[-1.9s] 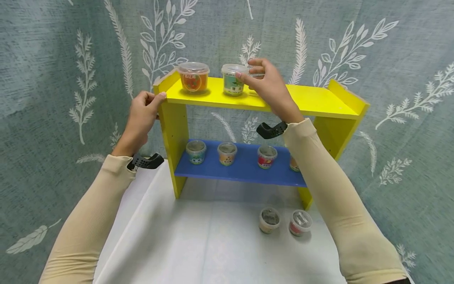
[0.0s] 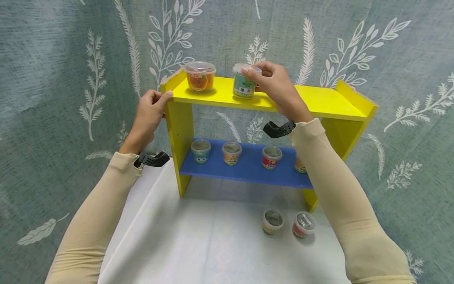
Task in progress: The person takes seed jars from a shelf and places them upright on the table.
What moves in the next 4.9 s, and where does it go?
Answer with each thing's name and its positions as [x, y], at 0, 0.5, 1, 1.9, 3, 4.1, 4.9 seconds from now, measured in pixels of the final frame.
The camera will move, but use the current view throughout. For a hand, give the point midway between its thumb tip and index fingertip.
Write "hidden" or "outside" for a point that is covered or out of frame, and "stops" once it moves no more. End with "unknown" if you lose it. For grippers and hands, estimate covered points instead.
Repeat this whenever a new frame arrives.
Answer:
green-label seed jar: [245, 80] [250, 83] [253, 89] [256, 103] [252, 134] [245, 163] [246, 184]
right hand: [239, 71] [245, 73] [248, 79] [252, 93] [248, 124] [240, 158] [241, 179]

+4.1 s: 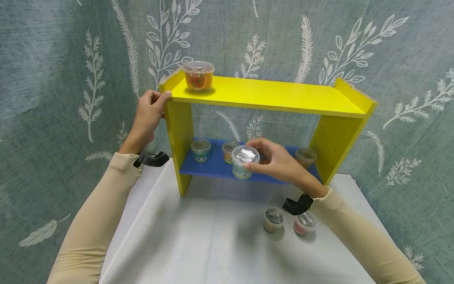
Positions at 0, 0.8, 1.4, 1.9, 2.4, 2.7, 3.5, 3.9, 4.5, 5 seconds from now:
green-label seed jar: [245, 162] [247, 183] [247, 191] [246, 196] [243, 204] [242, 211] [241, 219] stops
right hand: [240, 156] [241, 178] [241, 186] [240, 191] [236, 199] [235, 205] [233, 214] [233, 214] [236, 205] [243, 188]

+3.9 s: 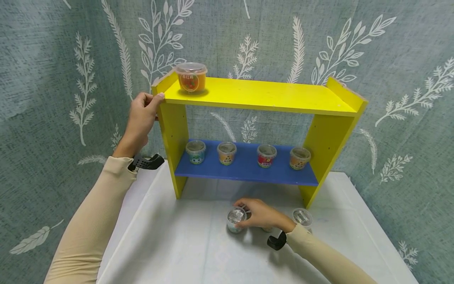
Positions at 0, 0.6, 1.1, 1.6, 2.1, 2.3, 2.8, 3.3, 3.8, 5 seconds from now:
right hand: [229, 215] [232, 206] [238, 188] [236, 173] [235, 154] [233, 147] [225, 130] [216, 115] [206, 101] [194, 79]

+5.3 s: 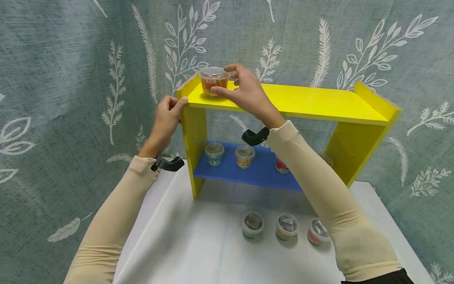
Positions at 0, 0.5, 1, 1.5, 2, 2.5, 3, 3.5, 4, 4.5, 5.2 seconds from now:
wide orange-label seed jar: [214, 81] [215, 82] [214, 81] [214, 82] [215, 80] [220, 86] [224, 94] [227, 105] [227, 116] [228, 133] [226, 154]
right hand: [214, 81] [213, 75] [208, 75] [209, 75] [210, 72] [215, 79] [220, 89] [223, 100] [223, 111] [224, 128] [222, 151]

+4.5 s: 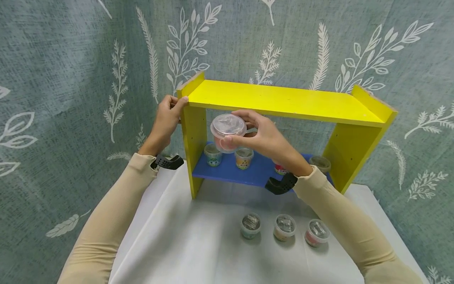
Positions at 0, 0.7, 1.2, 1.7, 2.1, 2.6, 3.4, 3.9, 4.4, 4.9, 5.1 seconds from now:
wide orange-label seed jar: [228, 133] [225, 153] [228, 164] [228, 173] [227, 181] [227, 187] [224, 199] [220, 209] [218, 215] stops
right hand: [224, 127] [221, 150] [224, 161] [224, 170] [224, 177] [223, 184] [219, 196] [215, 205] [212, 211] stops

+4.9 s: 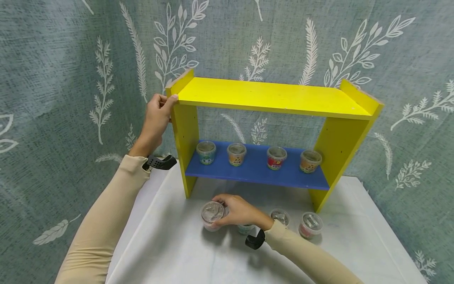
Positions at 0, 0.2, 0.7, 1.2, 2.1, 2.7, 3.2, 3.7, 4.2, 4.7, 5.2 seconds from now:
right hand: [207, 212] [206, 213] [205, 213] [205, 215] [211, 202] [242, 182] [268, 170] [283, 159] [293, 155] [300, 153] [300, 156]

